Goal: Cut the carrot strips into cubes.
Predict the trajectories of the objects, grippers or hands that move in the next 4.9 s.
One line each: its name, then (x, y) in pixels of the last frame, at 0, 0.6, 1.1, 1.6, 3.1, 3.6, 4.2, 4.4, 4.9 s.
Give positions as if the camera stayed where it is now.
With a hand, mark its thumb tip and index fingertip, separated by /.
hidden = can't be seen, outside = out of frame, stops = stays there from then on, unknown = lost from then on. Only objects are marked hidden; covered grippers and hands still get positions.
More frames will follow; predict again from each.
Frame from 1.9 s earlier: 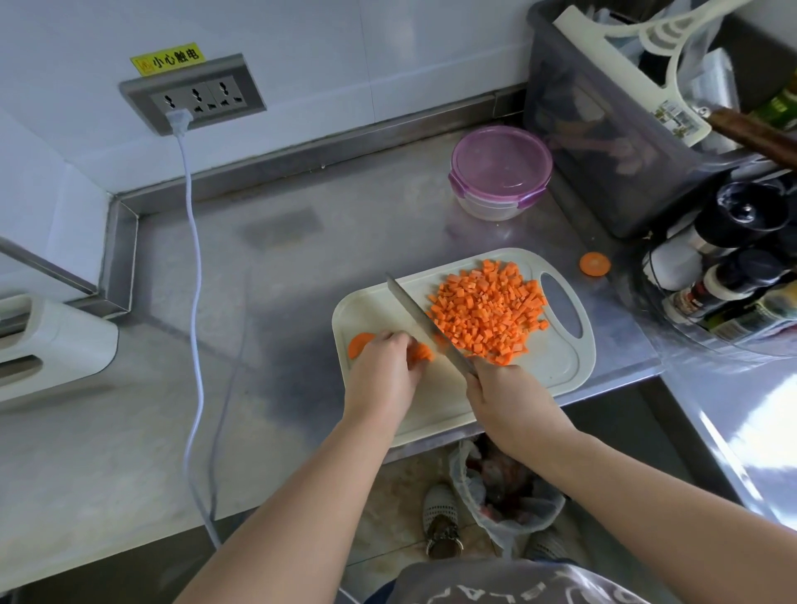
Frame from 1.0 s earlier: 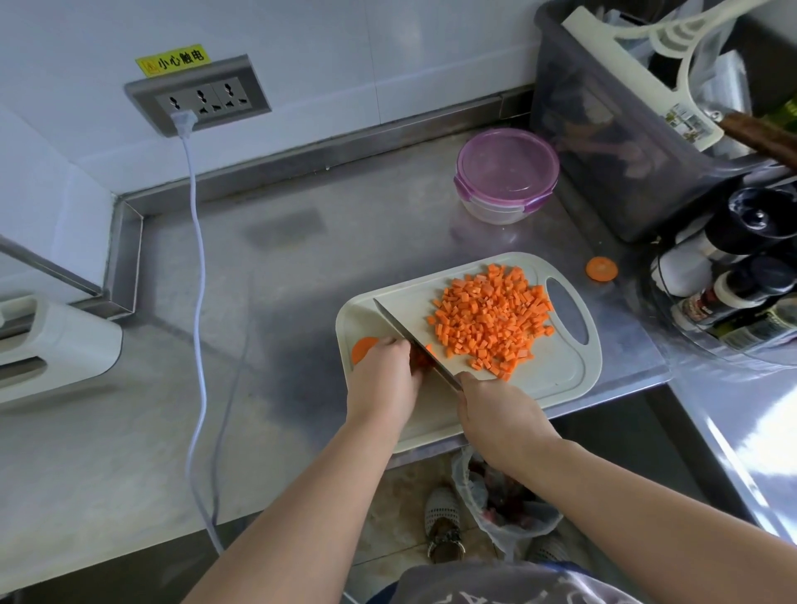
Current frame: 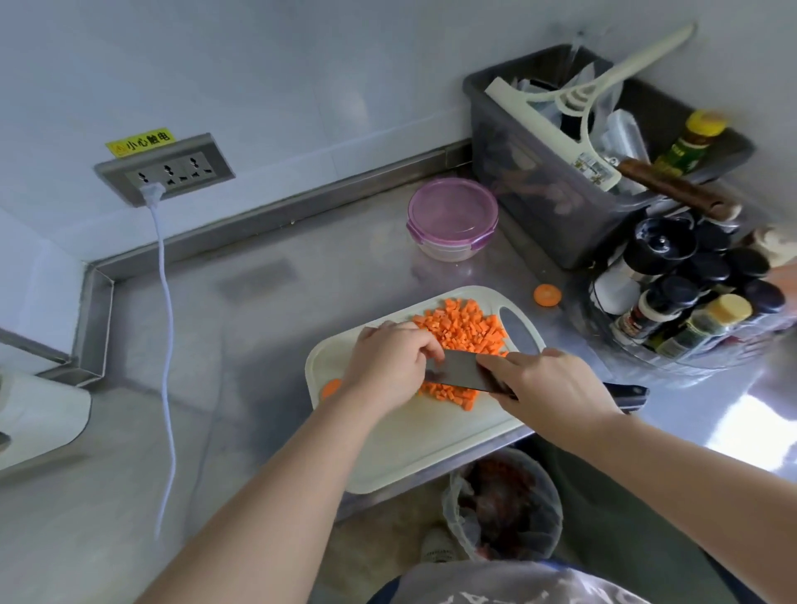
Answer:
kitchen knife with black handle: (483, 372) (455, 359) (443, 361) (431, 358) (445, 357) (444, 357) (430, 367) (419, 385) (411, 396)
half-round carrot slice: (330, 390) (330, 390) (331, 389) (343, 412) (378, 424) (377, 406) (376, 403) (378, 396) (388, 393)
half-round carrot slice: (340, 413) (340, 413) (340, 413) (344, 417) (380, 431) (382, 411) (378, 408) hidden hidden
left hand: (412, 345)/(442, 352) (311, 367)/(330, 352) (330, 389)/(334, 381) (346, 415)/(348, 403) (384, 418)/(388, 404) (380, 412)/(380, 408) (379, 404)/(372, 398) (388, 392)/(382, 394) (384, 390)/(388, 388)
right hand: (509, 402)/(503, 384) (465, 373)/(457, 345) (447, 375)/(441, 353) (445, 381)/(440, 359) (456, 379)/(452, 358) (452, 377)/(449, 355) (439, 388)/(437, 374) (432, 406)/(431, 410) (426, 419)/(428, 428)

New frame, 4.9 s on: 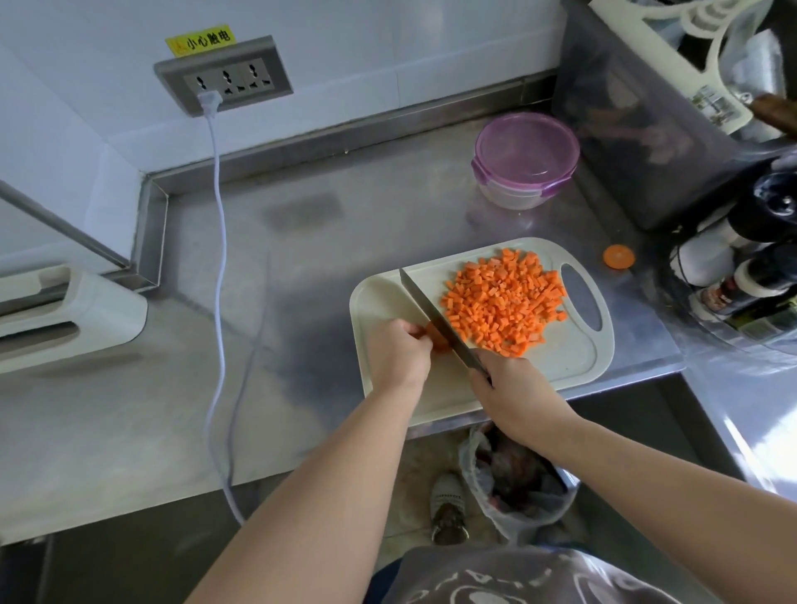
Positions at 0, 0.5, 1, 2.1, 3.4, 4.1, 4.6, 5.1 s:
kitchen knife with black handle: (457, 342) (456, 326) (449, 341) (443, 342) (438, 341) (434, 339) (434, 339) (442, 358)
left hand: (428, 334)/(433, 333) (430, 342)/(441, 344) (435, 338)/(437, 338) (437, 339)/(437, 343) (428, 342)/(426, 337) (427, 340)/(426, 335) (331, 297)/(343, 275) (426, 317)/(443, 330)
right hand: (470, 367)/(472, 376) (474, 350)/(471, 356) (471, 363)/(464, 363) (469, 366)/(459, 360) (464, 363)/(454, 362) (462, 368)/(452, 354) (463, 359)/(453, 345) (452, 367)/(450, 349)

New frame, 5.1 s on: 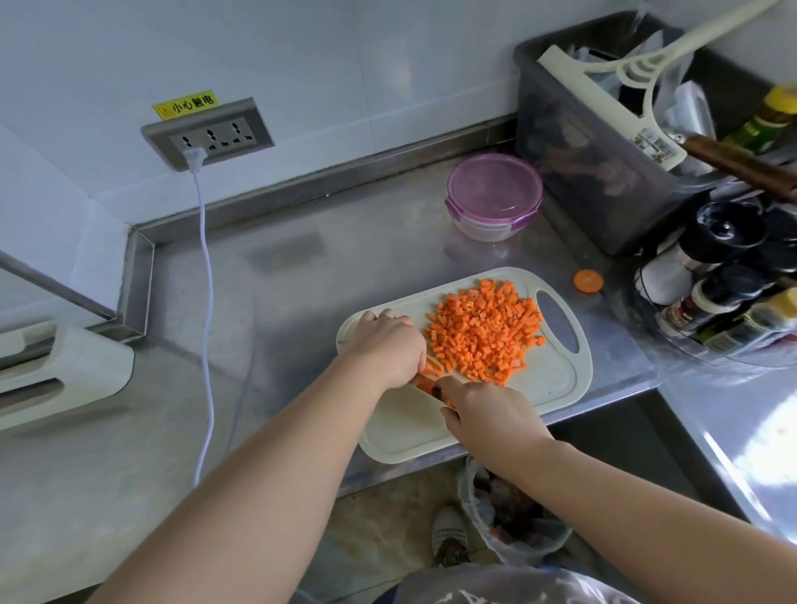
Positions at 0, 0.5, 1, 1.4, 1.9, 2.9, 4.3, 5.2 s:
kitchen knife with black handle: (430, 390) (475, 330) (497, 332) (479, 337) (434, 377) (453, 368) (451, 379) (447, 379)
bunch of carrot strips: (430, 372) (426, 365) (427, 367) (411, 374) (401, 379) (405, 384) (431, 377) (430, 376)
left hand: (412, 350)/(429, 361) (359, 298)/(380, 279) (427, 374)/(435, 343) (418, 374)/(406, 362) (398, 388)/(395, 370) (414, 389)/(402, 379) (431, 380)/(420, 373) (432, 375)/(421, 373)
right hand: (440, 398)/(437, 379) (489, 354)/(483, 340) (509, 354)/(503, 336) (492, 359)/(488, 352) (450, 398)/(441, 380) (465, 390)/(463, 381) (468, 400)/(459, 385) (462, 399)/(455, 389)

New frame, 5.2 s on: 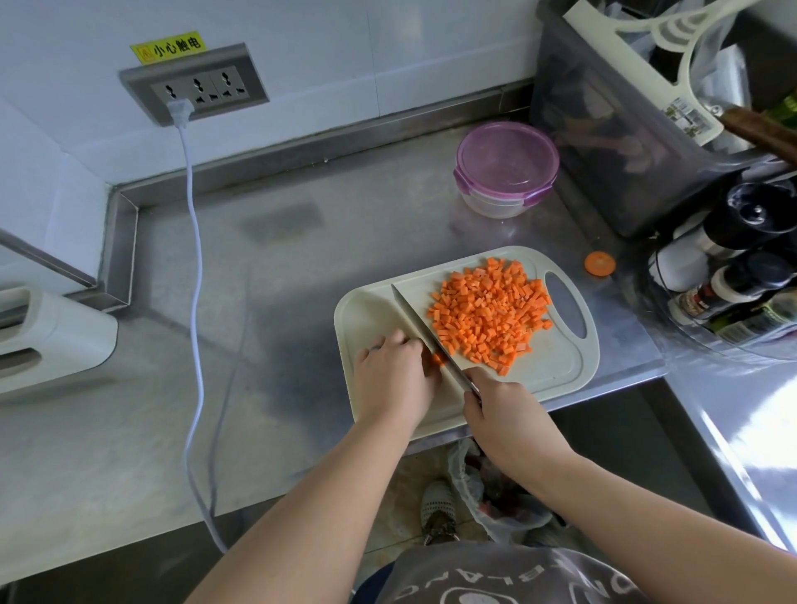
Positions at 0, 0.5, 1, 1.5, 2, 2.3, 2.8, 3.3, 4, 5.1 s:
kitchen knife with black handle: (450, 361) (457, 339) (488, 330) (486, 327) (444, 362) (449, 361) (442, 363) (445, 361) (447, 353) (449, 352)
bunch of carrot strips: (433, 359) (432, 355) (398, 360) (398, 360) (403, 358) (410, 358) (409, 358) (412, 358) (411, 359) (406, 362)
left hand: (434, 357)/(422, 354) (436, 347)/(429, 343) (336, 272)/(353, 250) (347, 284)/(361, 260) (405, 357)/(395, 347) (414, 357)/(401, 345) (411, 359)/(403, 352) (409, 360)/(408, 354) (419, 352)/(411, 350) (415, 356)/(409, 357)
right hand: (466, 383)/(457, 372) (477, 362)/(472, 363) (518, 344)/(497, 305) (504, 348)/(490, 350) (464, 378)/(471, 397) (467, 380)/(456, 388) (461, 384)/(449, 377) (464, 385)/(452, 366) (467, 374)/(459, 373) (466, 375)/(466, 388)

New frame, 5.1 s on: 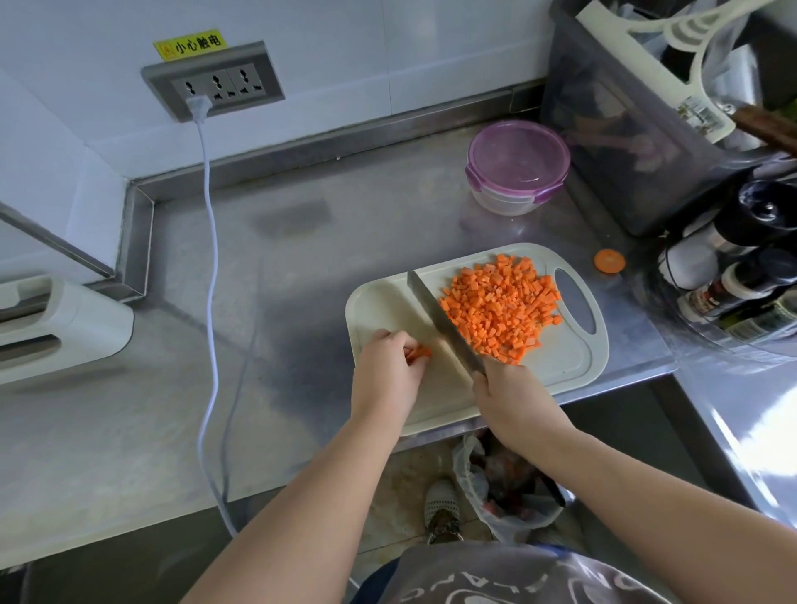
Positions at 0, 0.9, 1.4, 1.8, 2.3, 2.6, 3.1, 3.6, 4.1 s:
kitchen knife with black handle: (460, 345) (440, 368) (446, 355) (434, 370) (429, 370) (453, 354) (518, 320) (544, 339) (546, 338)
left hand: (425, 350)/(419, 350) (413, 353)/(408, 351) (419, 355)/(409, 346) (404, 360)/(396, 350) (408, 354)/(396, 350) (416, 352)/(410, 348) (425, 319)/(429, 312) (476, 309)/(501, 311) (458, 286)/(488, 282)
right hand: (476, 368)/(476, 380) (475, 404)/(460, 382) (466, 376)/(459, 374) (456, 393)/(450, 387) (468, 406)/(452, 381) (477, 380)/(468, 374) (546, 334)/(530, 307) (589, 369)/(567, 340) (595, 369)/(571, 343)

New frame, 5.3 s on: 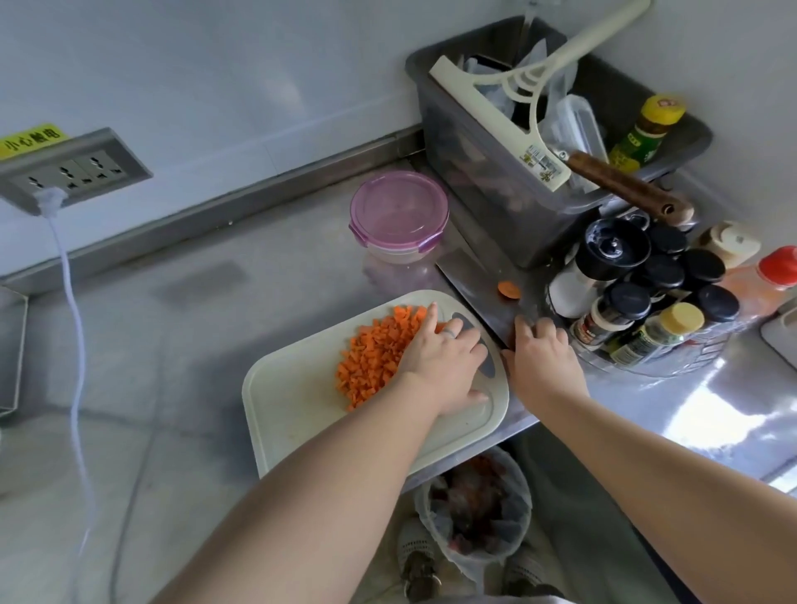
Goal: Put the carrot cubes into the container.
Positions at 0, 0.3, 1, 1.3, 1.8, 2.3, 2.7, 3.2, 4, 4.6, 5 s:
kitchen knife with black handle: (496, 311) (471, 302) stops
round pink clip-on lid: (398, 209) (398, 209) (290, 282) (286, 285) (251, 283) (257, 368) (254, 365) (249, 340) (220, 292) (188, 434) (172, 435)
clear round plastic container: (400, 235) (400, 235) (295, 303) (289, 307) (250, 299) (252, 382) (240, 387) (238, 359) (239, 305) stops
left hand: (488, 384)/(479, 340) (464, 350)/(462, 323) (267, 306)/(276, 328) (257, 318)/(265, 334) (167, 296)/(198, 314) (174, 395)/(187, 393) (140, 321)/(173, 317) (151, 319)/(156, 306) (140, 326)/(120, 309) (105, 455)/(122, 437) (194, 456)/(205, 436)
right hand: (506, 344)/(523, 313) (461, 290)/(467, 281) (321, 289)/(327, 289) (316, 296)/(322, 295) (285, 285)/(279, 280) (282, 355)/(279, 358) (247, 332)/(272, 322) (257, 305)/(270, 301) (225, 256)/(239, 272) (235, 426)/(244, 427) (283, 402)/(260, 392)

